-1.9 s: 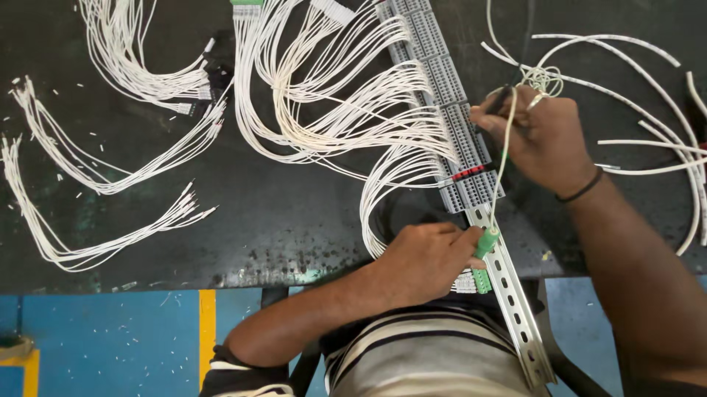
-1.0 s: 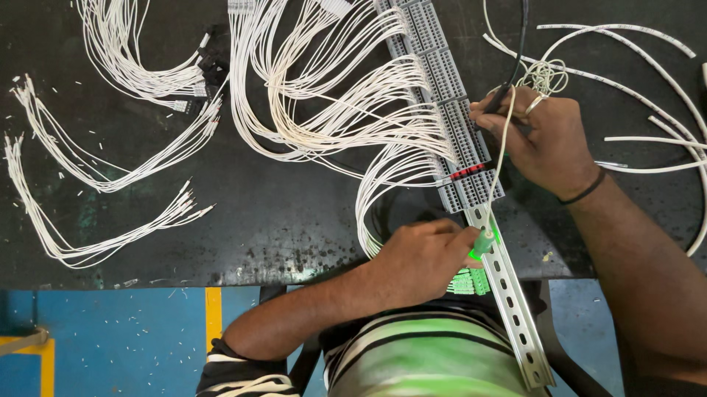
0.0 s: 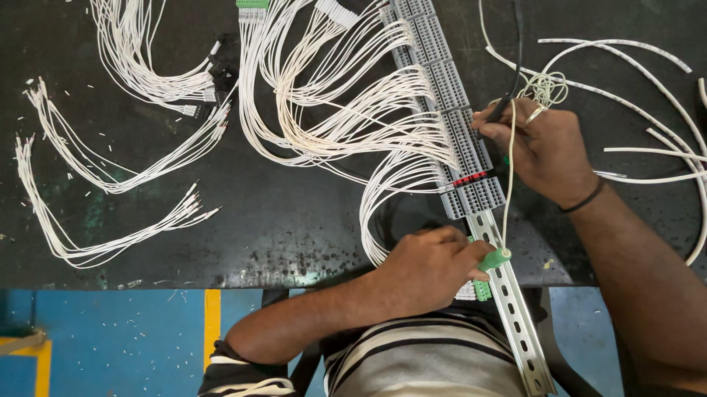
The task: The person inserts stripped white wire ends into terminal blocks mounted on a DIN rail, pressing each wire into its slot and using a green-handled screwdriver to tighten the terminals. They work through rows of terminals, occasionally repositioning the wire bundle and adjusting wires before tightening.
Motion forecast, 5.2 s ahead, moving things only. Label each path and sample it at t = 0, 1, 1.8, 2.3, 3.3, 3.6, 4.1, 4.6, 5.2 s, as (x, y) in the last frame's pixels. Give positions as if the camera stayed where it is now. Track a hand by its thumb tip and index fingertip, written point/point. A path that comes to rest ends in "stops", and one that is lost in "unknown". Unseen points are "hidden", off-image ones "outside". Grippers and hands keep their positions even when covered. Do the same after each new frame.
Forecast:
green light-up tester probe: (494, 259) (476, 270) (472, 290) (462, 280) (447, 267) (427, 292) (417, 360) outside (327, 339)
black test probe with lead: (498, 109) (473, 106) (467, 93) (473, 44) (455, 56) (435, 6) outside outside outside
left hand: (486, 280)/(488, 252) (463, 295)/(472, 261) (461, 322)/(460, 284) (442, 312)/(445, 271) (440, 308)/(432, 261) (412, 346)/(406, 282) outside/(395, 338) unknown
right hand: (484, 126)/(486, 115) (460, 131)/(467, 114) (451, 118)/(459, 103) (448, 74)/(458, 60) (440, 84)/(446, 62) (415, 52)/(420, 21) outside outside outside

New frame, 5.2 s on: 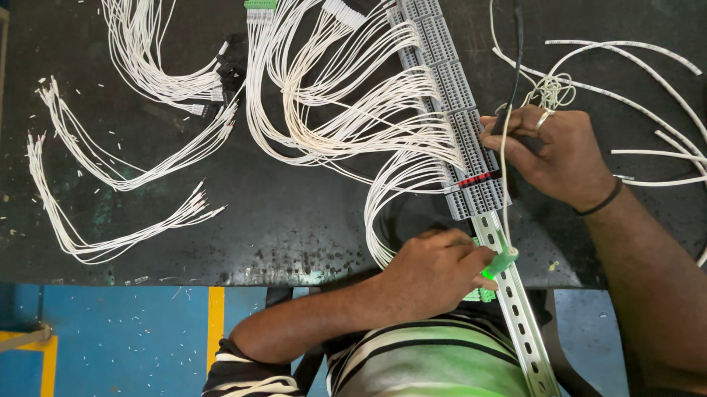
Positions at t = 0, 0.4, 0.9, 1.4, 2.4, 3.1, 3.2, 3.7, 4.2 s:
black test probe with lead: (499, 124) (501, 122) (507, 107) (496, 112) (494, 107) (493, 103) (493, 105) (495, 114) (500, 121)
right hand: (489, 141)/(496, 130) (490, 141)/(502, 129) (490, 126)/(495, 121) (484, 133)/(495, 122) (484, 125)/(496, 118) (484, 123)/(490, 111) (483, 127)/(489, 114) (481, 138)/(501, 127) (488, 143)/(509, 128)

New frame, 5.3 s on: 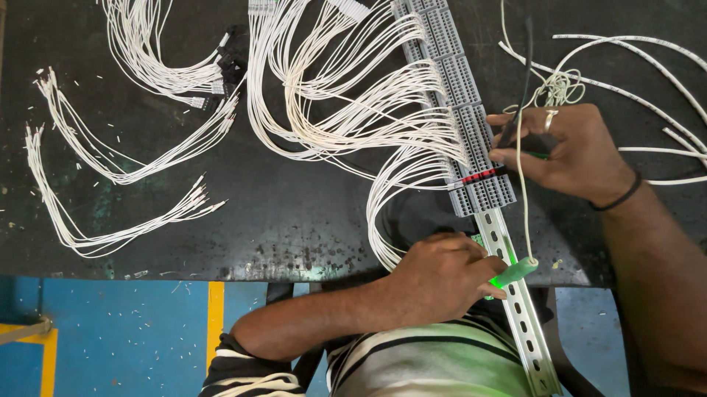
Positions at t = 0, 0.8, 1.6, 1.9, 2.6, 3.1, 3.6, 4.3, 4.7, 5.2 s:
green light-up tester probe: (514, 272) (525, 273) (525, 279) (536, 279) (538, 282) (538, 288) (540, 285) (562, 270) (504, 190) (527, 120)
black test probe with lead: (508, 132) (519, 143) (522, 142) (531, 149) (528, 149) (539, 146) (534, 154) (597, 117) (554, 160) (593, 127)
left hand: (501, 299)/(499, 270) (515, 302)/(507, 272) (514, 307)/(508, 276) (523, 305)/(518, 277) (526, 311)/(520, 280) (526, 319)/(520, 288) (529, 317)/(520, 285) (534, 285)/(523, 263) (485, 213)/(477, 199) (423, 240)/(388, 188)
right hand: (497, 157)/(505, 145) (509, 166)/(519, 148) (510, 165)/(522, 154) (521, 175)/(530, 161) (517, 174)/(535, 163) (523, 169)/(539, 164) (524, 182)/(537, 165) (563, 135)/(561, 126) (524, 185)/(509, 170) (572, 127)/(567, 138)

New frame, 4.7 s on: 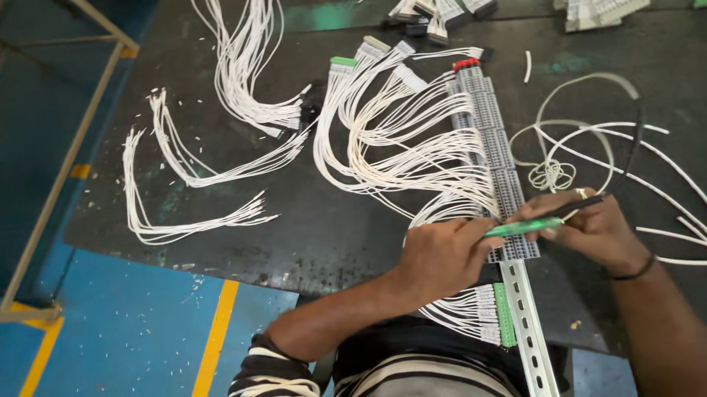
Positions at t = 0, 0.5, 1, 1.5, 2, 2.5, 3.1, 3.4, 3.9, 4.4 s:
green light-up tester probe: (521, 227) (548, 173) (516, 182) (494, 176) (504, 153) (485, 133) (486, 121) (480, 119) (479, 117) (455, 125)
black test probe with lead: (572, 207) (613, 188) (581, 192) (558, 182) (578, 180) (557, 153) (554, 138) (550, 138) (552, 138) (518, 134)
green connector with white wire bundle: (504, 314) (504, 314) (316, 121) (313, 164) (264, 135) stops
black connector with white wire bundle: (414, 73) (414, 73) (414, 73) (414, 73) (414, 73) (394, 20) (411, 126) (419, 177) (432, 262) (450, 247)
left hand: (500, 243)/(494, 229) (435, 269)/(408, 211) (387, 230)/(398, 214) (349, 216)/(352, 210) (368, 88)/(357, 82) (358, 51)/(348, 39) (324, 68)/(308, 49) (363, 162)/(361, 131) (418, 259)/(429, 220) (441, 278)/(439, 222)
right hand: (541, 229)/(528, 212) (592, 186)/(586, 195) (559, 184)/(555, 191) (532, 178)/(531, 177) (541, 168)/(535, 167) (516, 143)/(519, 139) (518, 129)/(514, 131) (514, 129)/(511, 127) (512, 125)/(511, 123) (492, 135)/(495, 124)

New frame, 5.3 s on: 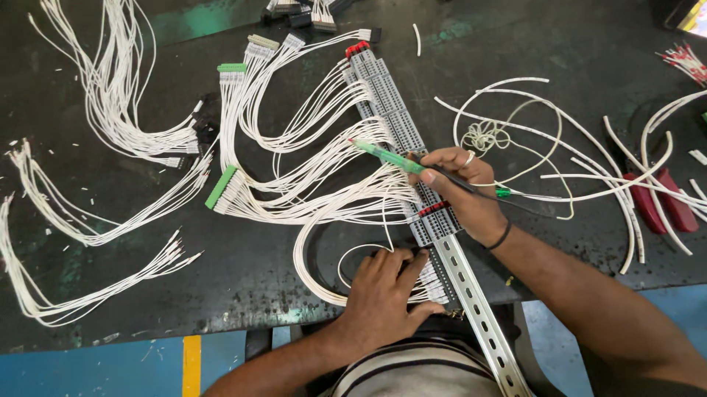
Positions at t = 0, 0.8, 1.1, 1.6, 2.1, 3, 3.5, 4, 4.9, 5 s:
green light-up tester probe: (392, 158) (432, 182) (400, 151) (395, 233) (374, 224) (368, 244) (362, 241) (360, 252) stops
black test probe with lead: (451, 179) (469, 187) (487, 143) (475, 124) (412, 116) (380, 119) (381, 118) (380, 121) stops
black connector with white wire bundle: (440, 278) (423, 287) stops
left hand: (441, 310)/(423, 253) (402, 188)/(412, 158) (388, 156)/(385, 133) (402, 247)/(410, 236) (385, 239)/(389, 228) (364, 247)/(375, 240) (362, 246)/(370, 234) (363, 256)/(370, 249) (372, 264)/(377, 250) (369, 264)/(376, 249)
right hand: (425, 176)/(424, 164) (443, 205)/(445, 180) (454, 156)/(465, 130) (449, 126)/(454, 115) (397, 133)/(407, 130) (370, 140)/(374, 128) (370, 135)/(376, 123) (368, 138)/(373, 129) stops

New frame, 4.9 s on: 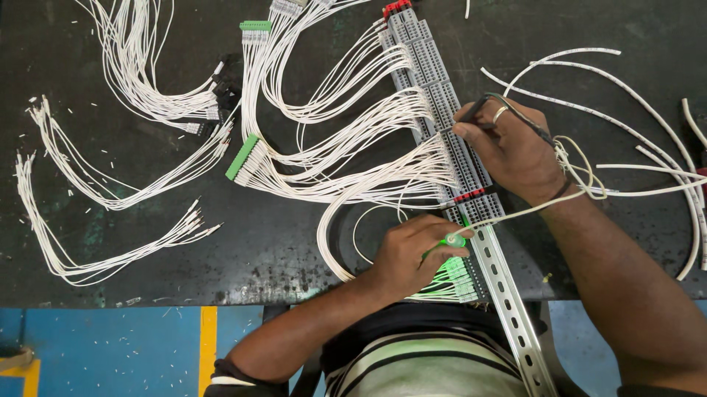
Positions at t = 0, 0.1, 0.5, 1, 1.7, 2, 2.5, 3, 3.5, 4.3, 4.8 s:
left hand: (458, 250)/(465, 237) (456, 249)/(465, 236) (458, 248)/(457, 238) (461, 249)/(466, 236) (463, 249)/(465, 239) (468, 253)/(470, 238) (470, 255)/(472, 242) (468, 255)/(471, 241) (469, 257)/(471, 244) (472, 260)/(474, 245) (474, 261)/(474, 246)
right hand: (458, 129)/(462, 117) (458, 130)/(463, 118) (462, 123)/(469, 115) (459, 133)/(464, 120) (464, 130)/(469, 121) (464, 133)/(473, 125) (461, 136)/(468, 125) (462, 136)/(470, 126) (464, 138)/(472, 132) (462, 143)/(467, 127) (464, 143)/(473, 131)

